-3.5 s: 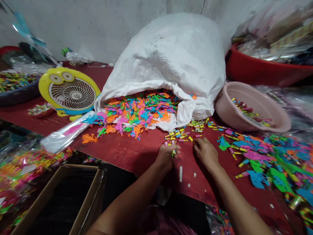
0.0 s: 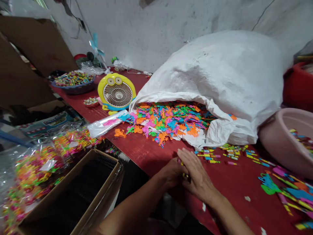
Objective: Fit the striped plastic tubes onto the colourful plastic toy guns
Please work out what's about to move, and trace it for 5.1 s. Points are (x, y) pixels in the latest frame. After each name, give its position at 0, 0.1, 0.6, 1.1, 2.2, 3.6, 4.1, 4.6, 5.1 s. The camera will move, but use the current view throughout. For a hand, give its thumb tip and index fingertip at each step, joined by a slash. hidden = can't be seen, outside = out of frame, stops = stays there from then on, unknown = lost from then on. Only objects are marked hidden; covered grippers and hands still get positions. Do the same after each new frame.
bunch of striped plastic tubes: (184, 171) (182, 170) (170, 151) (169, 152) (210, 170) hidden hidden (212, 177) (218, 182)
blue plastic toy gun: hidden hidden (170, 124) (186, 142) (226, 190) hidden hidden (239, 187) (248, 191)
right hand: (188, 177)/(179, 156) (186, 176)/(176, 156) (171, 127)/(173, 125) (190, 145)/(189, 151) (231, 188)/(229, 190) unknown

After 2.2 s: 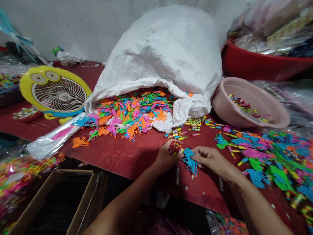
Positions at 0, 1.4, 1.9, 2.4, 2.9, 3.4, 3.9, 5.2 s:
bunch of striped plastic tubes: (175, 148) hidden hidden (178, 154) (182, 156) (185, 159) (185, 160) (187, 164)
blue plastic toy gun: (189, 161) hidden hidden (199, 154) (205, 154) (211, 159) (209, 161) (206, 162)

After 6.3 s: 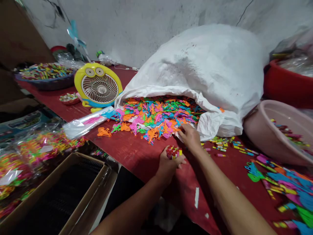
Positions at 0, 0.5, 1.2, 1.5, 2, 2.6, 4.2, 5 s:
bunch of striped plastic tubes: (174, 153) (178, 156) (198, 170) (200, 169) (208, 176) (205, 176) (173, 156) (168, 155)
orange plastic toy gun: (175, 129) (193, 155) (213, 184) (222, 175) (242, 178) (231, 181) outside outside
left hand: (186, 155)/(178, 152) (190, 157)/(184, 155) (208, 179)/(201, 175) (214, 179)/(202, 173) (224, 187)/(213, 180) (216, 184)/(208, 181) (183, 159)/(177, 152) (179, 156)/(172, 150)
right hand: (178, 129)/(178, 131) (203, 169)/(200, 166) (220, 177)/(215, 174) (233, 182)/(238, 187) (241, 192)/(240, 203) (228, 194)/(225, 201) (243, 170)/(241, 162) (192, 158)/(188, 154)

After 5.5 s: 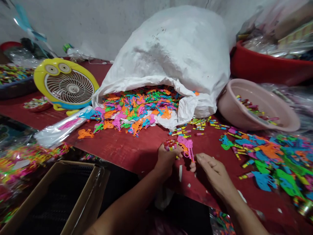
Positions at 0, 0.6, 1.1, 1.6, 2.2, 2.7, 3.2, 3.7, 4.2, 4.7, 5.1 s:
bunch of striped plastic tubes: (171, 146) (181, 151) (181, 151) (181, 152) (186, 158) (183, 154) (159, 140) (157, 140) (159, 141) (175, 148) (174, 147)
pink and orange toy gun pair: (186, 147) (200, 162) (198, 151) (203, 154) (202, 155) (215, 154) hidden hidden hidden hidden hidden
blue and orange toy gun pair: hidden hidden hidden hidden hidden hidden hidden (154, 111) (168, 138) (188, 153) (197, 150)
left hand: (182, 149)/(179, 147) (191, 157)/(185, 154) (194, 156)/(187, 150) (190, 156)/(185, 153) (190, 161)/(187, 158) (191, 158)/(186, 156) (169, 141)/(167, 140) (166, 142)/(167, 141) (171, 140)/(170, 142) (186, 152)/(181, 151) (186, 151)/(182, 150)
right hand: (197, 157)/(192, 163) (203, 156)/(201, 157) (196, 159)/(197, 163) (200, 164)/(198, 168) (197, 164)/(194, 171) (211, 160)/(210, 165) (228, 145)/(231, 139) (160, 110)/(162, 109) (174, 145)/(177, 136) (197, 146)/(194, 140) (198, 148)/(201, 148)

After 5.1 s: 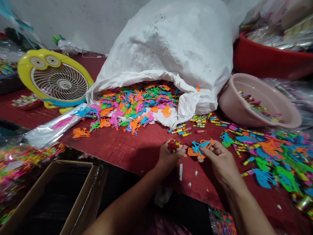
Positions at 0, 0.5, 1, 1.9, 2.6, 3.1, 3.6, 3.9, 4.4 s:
bunch of striped plastic tubes: (174, 146) (175, 148) (176, 149) (182, 157) (165, 142) (156, 138) (156, 139) (163, 147) (170, 154)
blue and orange toy gun pair: (200, 149) (197, 160) (204, 155) (207, 162) (295, 154) hidden hidden hidden hidden
orange plastic toy gun: (166, 112) (166, 112) (166, 112) (166, 112) (166, 112) (166, 112) (178, 112) (192, 146) (197, 155)
left hand: (187, 150)/(183, 148) (189, 152)/(183, 155) (192, 155)/(189, 157) (197, 171)/(190, 168) (175, 145)/(174, 143) (167, 141)/(164, 138) (167, 140)/(165, 137) (175, 149)/(171, 147) (187, 160)/(183, 157)
right hand: (199, 146)/(202, 146) (193, 163)/(191, 155) (205, 153)/(203, 150) (204, 157)/(202, 160) unknown

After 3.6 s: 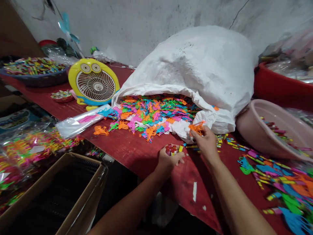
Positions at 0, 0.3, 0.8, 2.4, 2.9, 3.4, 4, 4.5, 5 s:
bunch of striped plastic tubes: (173, 150) (180, 160) (189, 169) (184, 163) (172, 151) (172, 150) (172, 152) (188, 166) (188, 166)
orange plastic toy gun: (197, 128) (213, 166) (219, 176) (268, 182) hidden hidden hidden hidden hidden
pink plastic toy gun: hidden hidden hidden hidden hidden hidden (188, 146) (214, 166) (209, 167)
left hand: (185, 153)/(181, 150) (193, 165)/(188, 162) (209, 179)/(201, 175) (199, 170)/(191, 167) (183, 153)/(179, 153) (183, 150)/(178, 152) (183, 151)/(181, 153) (202, 171)/(197, 169) (204, 172)/(196, 174)
right hand: (191, 131)/(193, 131) (205, 167)/(203, 170) (211, 178)/(208, 185) (256, 178)/(253, 189) (234, 150)/(232, 145) (175, 116)/(176, 118) (193, 155)/(195, 156) (212, 174)/(208, 180) (204, 174)/(201, 176)

